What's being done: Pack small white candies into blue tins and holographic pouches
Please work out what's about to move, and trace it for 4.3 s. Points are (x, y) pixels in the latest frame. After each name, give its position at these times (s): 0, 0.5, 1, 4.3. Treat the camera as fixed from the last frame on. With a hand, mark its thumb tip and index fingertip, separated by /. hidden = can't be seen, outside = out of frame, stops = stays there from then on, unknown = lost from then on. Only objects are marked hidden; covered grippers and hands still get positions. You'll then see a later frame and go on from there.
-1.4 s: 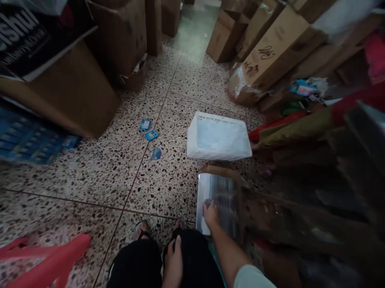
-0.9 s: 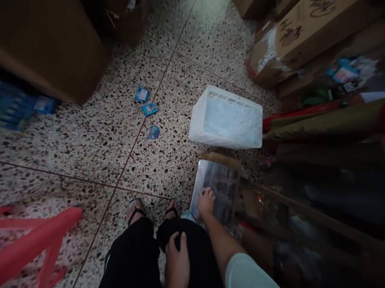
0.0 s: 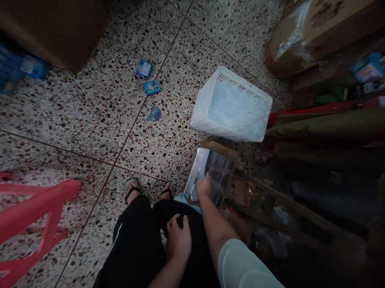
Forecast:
left hand: (182, 216)/(179, 215) (176, 232)/(174, 230) (171, 239)/(170, 235) unknown
right hand: (202, 180)/(208, 174) (195, 179)/(200, 175) (197, 182)/(203, 172) unknown

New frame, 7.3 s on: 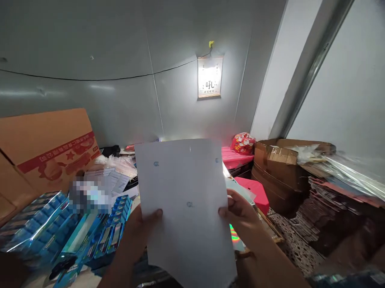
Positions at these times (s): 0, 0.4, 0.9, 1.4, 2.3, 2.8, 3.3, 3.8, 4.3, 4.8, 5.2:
white-backed holographic sheet: (185, 210) (198, 268) (194, 268) (178, 265) (148, 259) (142, 272) outside outside outside outside (132, 271)
left hand: (160, 208)/(158, 204) (141, 224)/(137, 235) (180, 236)/(180, 210) (186, 228)/(193, 214) (166, 248)/(168, 232) (168, 264)/(170, 249) (162, 253)/(164, 256) (165, 264)/(164, 242) (164, 261)/(163, 254) (159, 266)/(158, 275) (155, 254)/(161, 238)
right hand: (220, 205)/(217, 196) (224, 209)/(235, 221) (220, 214)/(207, 237) (199, 219)/(190, 218) (178, 236)/(176, 235) (178, 242)/(177, 240) (171, 243)/(174, 247) (171, 240)/(170, 232) (174, 251)/(165, 245) (179, 253)/(174, 262) (173, 243)/(176, 250)

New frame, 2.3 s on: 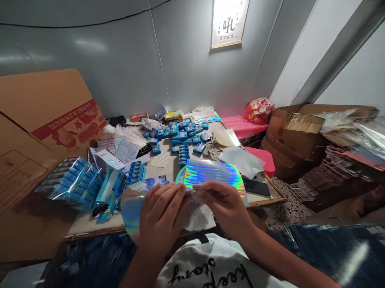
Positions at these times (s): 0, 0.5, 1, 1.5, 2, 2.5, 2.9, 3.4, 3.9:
white-backed holographic sheet: (168, 210) (164, 219) (193, 237) (188, 242) (189, 245) (189, 241) (156, 219) (168, 225) (169, 227)
left hand: (184, 202)/(186, 189) (187, 213)/(189, 203) (183, 206)/(184, 208) (186, 214)/(183, 197) (184, 211)/(183, 207) (181, 216)/(180, 222) (175, 206)/(182, 194) (180, 213)/(179, 198) (183, 218)/(183, 208)
right hand: (197, 192)/(195, 192) (198, 197)/(197, 195) (192, 198)/(194, 201) (191, 196)/(189, 188) (193, 204)/(184, 199) (199, 206)/(195, 214) (194, 198)/(197, 204) (189, 199)/(193, 205) (190, 202)/(194, 210)

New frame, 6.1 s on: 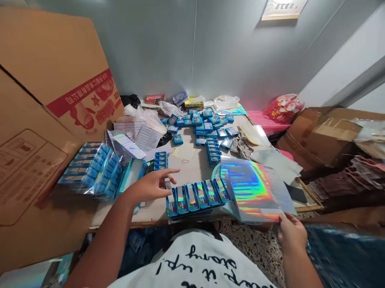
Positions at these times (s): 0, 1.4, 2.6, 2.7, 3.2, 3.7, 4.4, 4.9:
white-backed holographic sheet: (254, 192) (251, 191) (251, 193) (252, 193) (250, 193) (252, 193) (264, 176) (261, 177)
left hand: (171, 193)/(179, 171) (173, 196)/(181, 172) (175, 182)/(177, 170) (175, 182)/(177, 170) (174, 184)/(175, 178) (191, 186)/(191, 188) (182, 171)/(184, 179) unknown
right hand: (275, 210)/(285, 212) (269, 214)/(274, 213) (268, 215)/(273, 215) (268, 215)/(273, 215) (267, 211)/(271, 211) (266, 210)/(269, 209) (286, 196)/(290, 196) (289, 181)/(284, 178)

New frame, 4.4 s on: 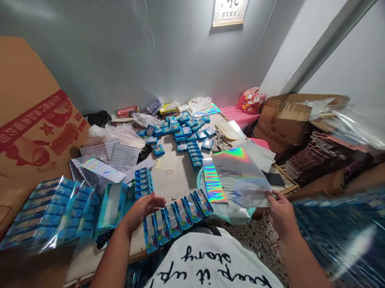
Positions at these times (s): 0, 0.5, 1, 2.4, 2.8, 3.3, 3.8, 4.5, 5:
white-backed holographic sheet: (242, 176) (239, 177) (235, 173) (254, 147) (260, 146) stops
striped holographic sticker sheet: (232, 181) (232, 181) (243, 184) (250, 153) (269, 154) stops
clear plastic bag: (232, 211) (232, 211) (239, 208) (220, 201) (233, 193) (250, 188) (243, 188) (253, 177) (263, 184)
right hand: (264, 192)/(268, 190) (264, 175)/(260, 172) (249, 168)/(238, 157) (258, 149)/(259, 140) (259, 168)/(252, 167) (276, 171)/(256, 156) (287, 162)/(285, 169) (276, 166)/(277, 165) unknown

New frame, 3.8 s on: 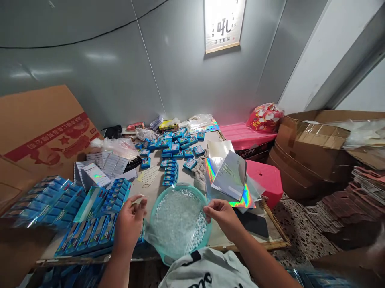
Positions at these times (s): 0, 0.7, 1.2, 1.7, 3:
clear plastic bag: (174, 224) (197, 214) (200, 225) (202, 221) (195, 223)
left hand: (146, 199)/(141, 196) (188, 220)/(193, 213) (213, 245)/(214, 244) (223, 255)/(222, 249) (188, 227)/(195, 223)
right hand: (203, 207)/(209, 214) (202, 208)/(205, 208) unknown

